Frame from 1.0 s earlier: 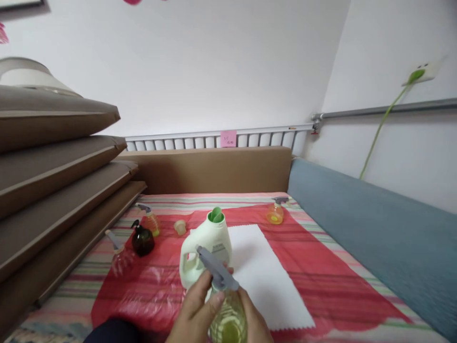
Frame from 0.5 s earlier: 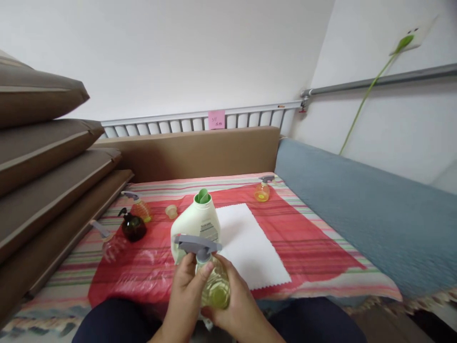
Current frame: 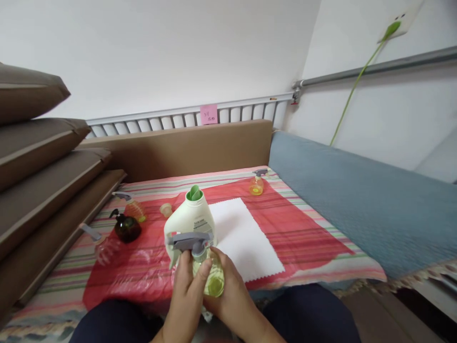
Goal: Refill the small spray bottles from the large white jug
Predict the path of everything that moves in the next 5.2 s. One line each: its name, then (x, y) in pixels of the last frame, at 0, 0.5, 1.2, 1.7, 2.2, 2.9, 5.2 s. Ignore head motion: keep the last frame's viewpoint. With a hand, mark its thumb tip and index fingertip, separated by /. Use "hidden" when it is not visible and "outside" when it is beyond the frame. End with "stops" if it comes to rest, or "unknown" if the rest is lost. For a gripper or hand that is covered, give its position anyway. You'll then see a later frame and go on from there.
ribbed yellow-green bottle: (211, 275) (215, 277) (211, 276) (217, 275) (214, 278) (235, 248) (213, 180)
grey spray head with mint trigger: (191, 242) (202, 239) (189, 244) (154, 247) (131, 242) (111, 238) hidden
left hand: (207, 257)/(201, 245) (191, 270)/(191, 252) (202, 252)/(194, 239) (177, 238)/(166, 231) unknown
right hand: (202, 295)/(211, 247) (208, 303)/(215, 248) (207, 300)/(212, 249) (211, 298)/(219, 250) (211, 302)/(217, 251) (233, 266)/(233, 227) (221, 187)/(205, 167)

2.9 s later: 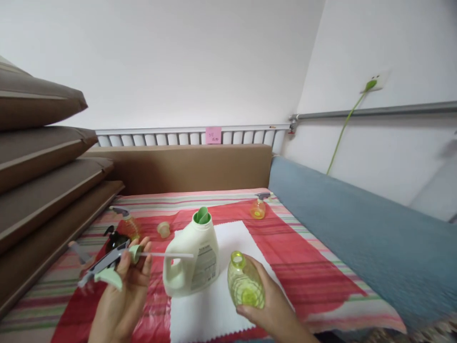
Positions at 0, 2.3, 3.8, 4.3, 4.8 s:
ribbed yellow-green bottle: (245, 283) (224, 203) (224, 200) stops
grey spray head with mint trigger: (111, 263) hidden (112, 228) stops
right hand: (244, 307)/(242, 257) (232, 211)/(216, 189) (235, 204)/(217, 185) (235, 203)/(217, 184) (237, 201)/(217, 184)

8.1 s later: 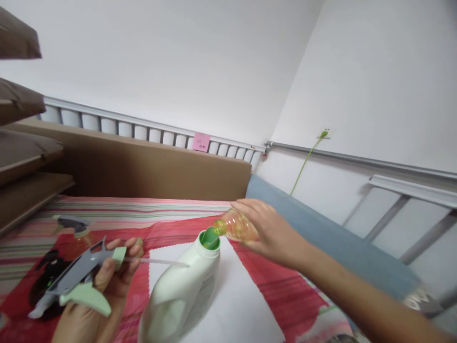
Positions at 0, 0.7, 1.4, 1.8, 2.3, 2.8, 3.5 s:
ribbed yellow-green bottle: (236, 226) (252, 333) outside outside outside outside outside
grey spray head with mint trigger: (84, 271) (130, 324) (208, 333) (234, 335) (231, 297) (234, 296) (229, 296)
left hand: (117, 252)/(118, 242) (186, 299)/(160, 257) unknown
right hand: (244, 236)/(231, 207) outside/(248, 297) outside/(263, 311) outside outside outside/(251, 325) outside/(249, 318)

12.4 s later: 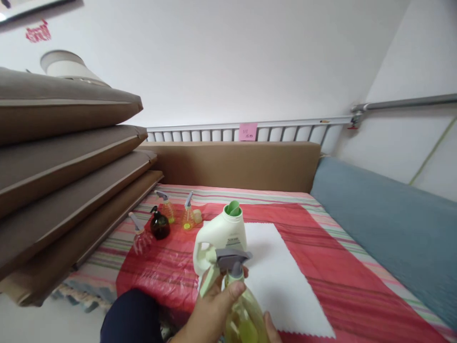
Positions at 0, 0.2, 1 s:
grey spray head with pale yellow-green trigger: (228, 260) (223, 256) (184, 226)
left hand: (239, 280)/(242, 271) (238, 274)/(239, 266) (204, 229)/(205, 221)

